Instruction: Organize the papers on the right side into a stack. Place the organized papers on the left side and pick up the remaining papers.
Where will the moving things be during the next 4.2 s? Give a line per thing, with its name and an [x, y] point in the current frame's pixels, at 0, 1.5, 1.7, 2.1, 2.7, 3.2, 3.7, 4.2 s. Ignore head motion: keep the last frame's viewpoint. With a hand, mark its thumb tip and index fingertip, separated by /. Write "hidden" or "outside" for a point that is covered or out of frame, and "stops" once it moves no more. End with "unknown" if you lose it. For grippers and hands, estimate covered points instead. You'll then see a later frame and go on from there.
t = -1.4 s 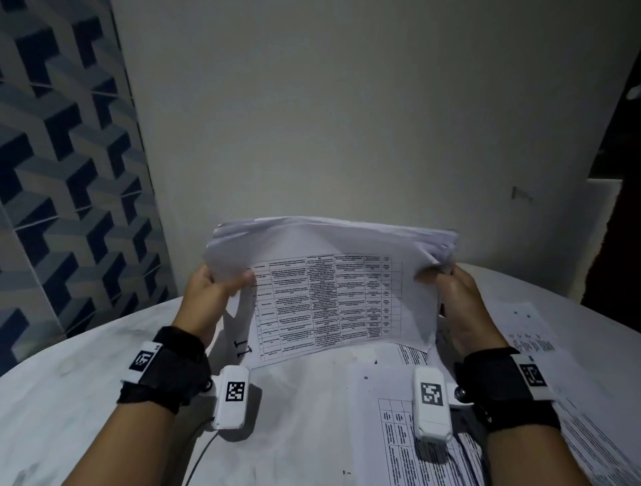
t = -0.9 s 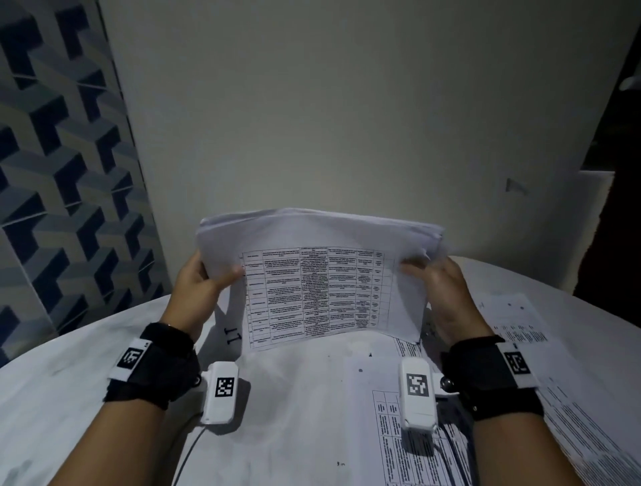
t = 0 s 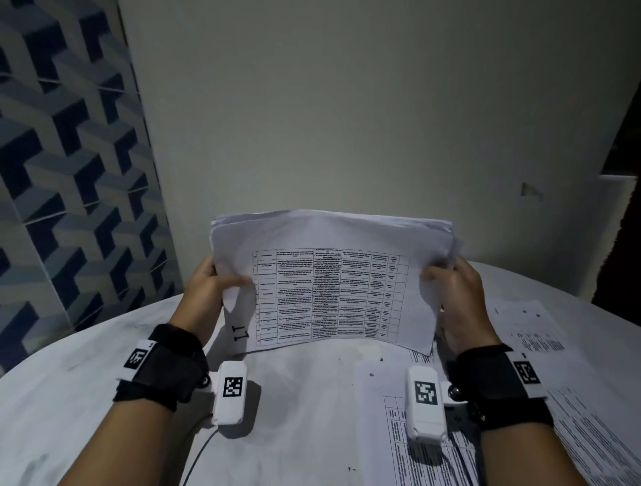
paper stack marked I.T.: [329, 283] [337, 287] [343, 282] [323, 314] [302, 256] [293, 270] [287, 291] [374, 401]
printed papers marked H.R.: [556, 391] [556, 391] [556, 391] [556, 391] [556, 391] outside outside outside
left hand: [248, 282]/[246, 256] [302, 259]/[303, 195] [306, 241]/[324, 220] [302, 247]/[307, 243] [277, 295]/[274, 296] [274, 320]/[267, 307] [270, 322]/[255, 330] [323, 418]/[315, 403]
right hand: [419, 276]/[417, 259] [415, 273]/[407, 257] [417, 266]/[415, 246] [422, 240]/[418, 220] [609, 441]/[634, 440] outside outside outside/[628, 476]

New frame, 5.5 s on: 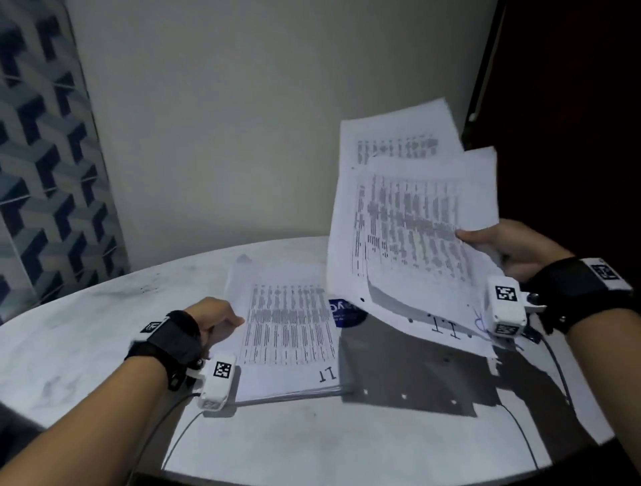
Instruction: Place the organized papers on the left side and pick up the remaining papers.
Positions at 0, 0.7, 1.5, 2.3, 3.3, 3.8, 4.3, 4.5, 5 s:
printed papers marked H.R.: [416, 230] [292, 328] [304, 260] [331, 191] [333, 202] [335, 204] [331, 210] [326, 214] [328, 215]
left hand: [236, 319]/[227, 320] [247, 330]/[240, 330] [257, 284]/[259, 251] [305, 219]/[295, 191] [309, 198]/[272, 137] [308, 197]/[272, 141] [297, 198]/[287, 179] [293, 221]/[283, 199] [293, 246]/[294, 226]
right hand: [445, 231]/[444, 226] [341, 303]/[352, 300] [345, 271]/[340, 269] [366, 212]/[366, 210] [369, 208]/[378, 187] [374, 220]/[382, 199] [367, 214]/[369, 200] [362, 226]/[365, 212] [359, 227]/[359, 217]

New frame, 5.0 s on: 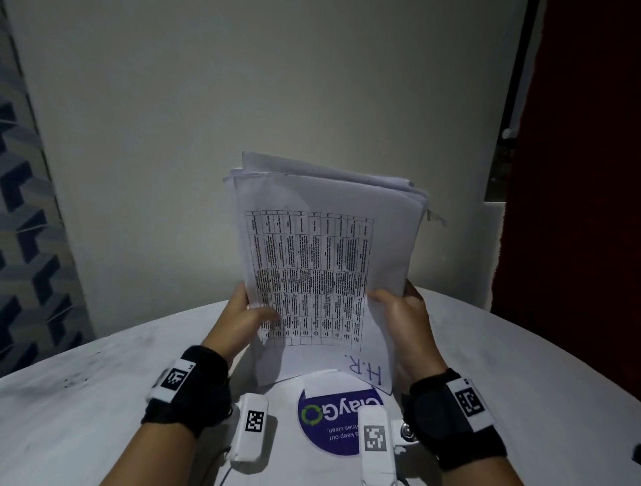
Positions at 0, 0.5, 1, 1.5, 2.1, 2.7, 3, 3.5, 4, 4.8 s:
printed papers marked H.R.: [320, 273] [320, 257] [297, 308] [331, 280] [335, 304] [339, 304] [341, 307] [342, 308] [343, 275] [329, 286]
left hand: [275, 316]/[276, 286] [252, 247]/[252, 231] [264, 261]/[241, 214] [239, 279]/[237, 268] [262, 301]/[255, 271] [264, 298]/[260, 275] [278, 276]/[245, 207] [270, 283]/[240, 216] [262, 281]/[259, 258] [242, 287]/[253, 256]
right hand: [367, 290]/[366, 273] [390, 243]/[470, 207] [380, 279]/[372, 277] [417, 278]/[416, 263] [414, 304]/[413, 281] [409, 309]/[412, 287] [412, 315]/[410, 294] [413, 320]/[408, 298] [417, 282]/[425, 265] [412, 303]/[433, 276]

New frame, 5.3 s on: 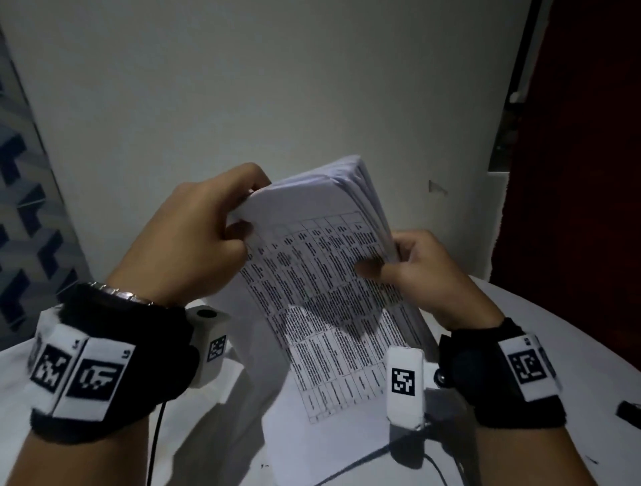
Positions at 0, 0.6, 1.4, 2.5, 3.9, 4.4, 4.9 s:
printed papers marked H.R.: [325, 306] [320, 212] [346, 240] [346, 249] stops
left hand: [246, 227]/[266, 205] [278, 211]/[271, 191] [293, 216]/[277, 186] [286, 252]/[292, 222] [306, 220]/[247, 155] [285, 226]/[247, 176] [297, 261]/[295, 227]
right hand: [356, 265]/[348, 252] [364, 220]/[362, 215] [398, 227]/[402, 205] [384, 251]/[383, 225] [383, 254]/[386, 232] [386, 257]/[390, 234] [393, 255]/[390, 240]

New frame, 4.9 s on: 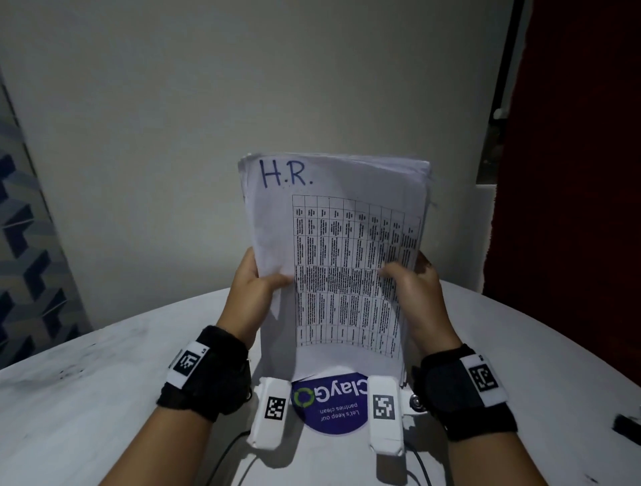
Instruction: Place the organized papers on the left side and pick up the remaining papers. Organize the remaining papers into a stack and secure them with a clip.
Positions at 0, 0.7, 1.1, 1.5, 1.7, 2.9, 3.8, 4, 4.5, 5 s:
printed papers marked H.R.: [335, 266] [354, 372] [361, 383] [360, 384] [359, 384] [358, 380] [360, 385] [359, 387] stops
black binder clip: [628, 428] [627, 436] [627, 440] [571, 413] [534, 383] [385, 270] [394, 276] [387, 289] [450, 279] [438, 272]
left hand: [287, 279]/[286, 245] [306, 381]/[306, 351] [309, 389]/[310, 357] [308, 390]/[310, 357] [307, 391]/[307, 359] [296, 386]/[306, 361] [295, 385]/[294, 371] [296, 384]/[298, 371] [299, 388]/[301, 366] [294, 397]/[305, 370]
right hand: [383, 271]/[380, 255] [508, 349]/[506, 340] [638, 428]/outside [567, 391]/[580, 397] [551, 386]/[548, 379] [412, 257]/[414, 259] [414, 249]/[406, 237] [404, 257]/[399, 246] [447, 250]/[446, 239] [433, 248]/[432, 231]

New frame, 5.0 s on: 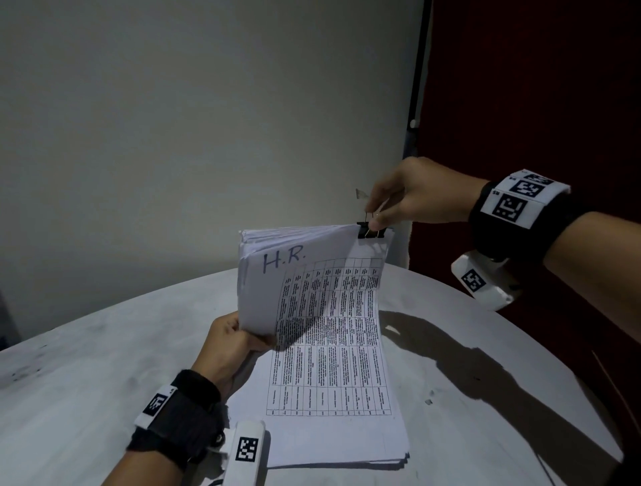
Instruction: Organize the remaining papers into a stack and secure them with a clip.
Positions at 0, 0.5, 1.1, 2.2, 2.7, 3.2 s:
printed papers marked H.R.: [320, 344] [321, 344] [321, 328] [324, 345] [362, 331] [417, 316]
black binder clip: [371, 230] [372, 228] [360, 195] [341, 286] [369, 280] [414, 272]
left hand: [266, 357]/[273, 334] [272, 355]/[279, 330] [281, 339]/[283, 314] [263, 395]/[262, 356] [337, 380]/[310, 366] [390, 352]/[373, 342]
right hand: [368, 224]/[367, 213] [375, 214]/[363, 202] [367, 255]/[364, 250] [371, 375]/[369, 331] [418, 348]/[416, 348] [471, 347]/[476, 349]

